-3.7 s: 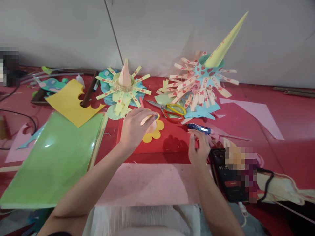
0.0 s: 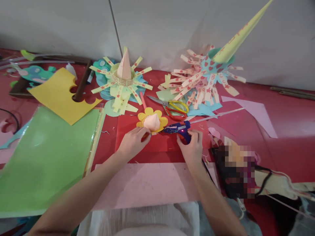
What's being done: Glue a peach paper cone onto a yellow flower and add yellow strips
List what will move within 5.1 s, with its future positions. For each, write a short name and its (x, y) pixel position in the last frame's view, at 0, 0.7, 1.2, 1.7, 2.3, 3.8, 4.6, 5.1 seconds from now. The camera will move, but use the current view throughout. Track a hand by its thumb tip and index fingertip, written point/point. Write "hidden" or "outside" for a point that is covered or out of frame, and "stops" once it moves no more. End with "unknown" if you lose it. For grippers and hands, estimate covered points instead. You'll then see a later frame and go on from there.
blue hot glue gun: (181, 128) (181, 129) (182, 129) (183, 128) (203, 126) (205, 128) stops
left hand: (148, 135)/(148, 135) (147, 135)/(148, 135) (147, 135)/(148, 135) (147, 135)/(148, 135) (149, 134)/(149, 135) (155, 141)/(156, 140) (154, 140)/(153, 142) (154, 139)/(153, 142)
right hand: (179, 135)/(186, 132) (181, 136)/(185, 133) (182, 135)/(187, 132) (183, 134)/(188, 132) (198, 131)/(206, 131) (162, 143)/(160, 139) (160, 144)/(158, 138) (161, 142)/(160, 133)

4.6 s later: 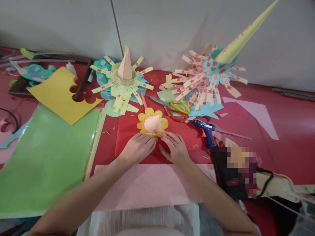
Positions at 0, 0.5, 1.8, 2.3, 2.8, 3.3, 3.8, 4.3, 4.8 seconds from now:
yellow paper flower with peach cone: (153, 124) (153, 124) (156, 127) (155, 120) (159, 125) (155, 122) stops
left hand: (155, 141)/(153, 143) (155, 140)/(153, 143) (162, 113)/(160, 114) (153, 104)/(155, 106) (164, 112)/(165, 114) (157, 138)/(157, 135) (158, 139)/(157, 136) (152, 138)/(156, 137) (152, 137)/(155, 137)
right hand: (161, 145)/(158, 139) (162, 143)/(161, 134) (182, 135)/(180, 133) (182, 136)/(180, 134) (187, 134)/(185, 133) (209, 130)/(212, 131) (202, 129)/(212, 132) (205, 129)/(212, 132) (165, 147)/(165, 145)

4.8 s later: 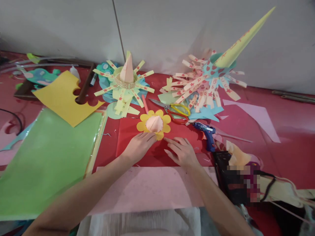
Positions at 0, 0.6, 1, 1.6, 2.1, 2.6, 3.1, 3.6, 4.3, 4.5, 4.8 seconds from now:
blue hot glue gun: (207, 131) (207, 131) (206, 130) (184, 130) (181, 131) (181, 130) (183, 130) (202, 128) (207, 131) stops
right hand: (166, 149)/(166, 147) (196, 134)/(195, 138) (200, 133)/(210, 135) (182, 137)/(189, 135) (182, 137)/(186, 135) (182, 138)/(186, 135) (182, 136)/(189, 134) (198, 134)/(206, 133) (167, 142)/(165, 138) (164, 142)/(163, 137) (164, 143)/(160, 137)

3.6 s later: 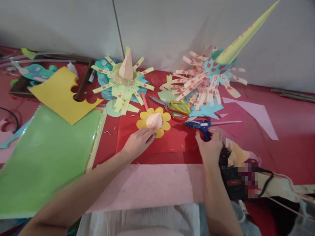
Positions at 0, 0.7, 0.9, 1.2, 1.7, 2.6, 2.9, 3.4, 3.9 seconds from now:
right hand: (198, 132)/(206, 130) (166, 140)/(165, 136) (164, 140)/(163, 134) (163, 141)/(160, 134) (162, 142)/(160, 136) (162, 141)/(161, 129) (163, 140)/(162, 128) (161, 142)/(160, 130) (158, 144)/(157, 132)

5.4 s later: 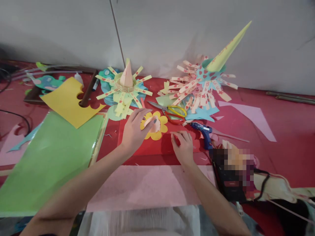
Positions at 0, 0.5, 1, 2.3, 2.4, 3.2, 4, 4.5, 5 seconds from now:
left hand: (152, 119)/(152, 112) (150, 111)/(151, 110) (147, 109)/(148, 108) (153, 116)/(155, 114) (153, 116)/(155, 114) (154, 117)/(155, 115) (152, 115)/(154, 112) stops
right hand: (173, 136)/(170, 133) (173, 126)/(171, 125) (167, 128)/(167, 126) (161, 131)/(161, 135) (161, 131)/(161, 134) (155, 137)/(159, 137) (157, 140)/(158, 139) (156, 142)/(156, 140) (157, 143)/(153, 140)

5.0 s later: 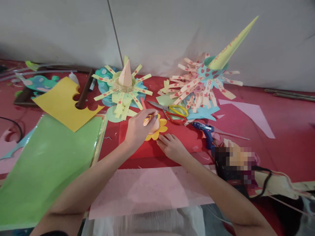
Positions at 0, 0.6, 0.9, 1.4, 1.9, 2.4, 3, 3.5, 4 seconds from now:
blue hot glue gun: (205, 130) (205, 130) (205, 130) (205, 130) (205, 130) (207, 129) (206, 129) (205, 126) (183, 128)
left hand: (155, 116)/(157, 113) (155, 116)/(157, 113) (155, 116)/(157, 113) (156, 118)/(158, 113) (158, 145)/(162, 142) (155, 140)/(161, 135) (150, 141)/(158, 137) (153, 135)/(152, 135) (151, 134)/(151, 132)
right hand: (159, 144)/(155, 141) (157, 143)/(155, 139) (157, 143)/(154, 139) (169, 140)/(165, 138) (192, 129)/(191, 130) (204, 131)/(208, 134) (201, 134)/(209, 134) (200, 133)/(208, 131) (182, 134)/(188, 132)

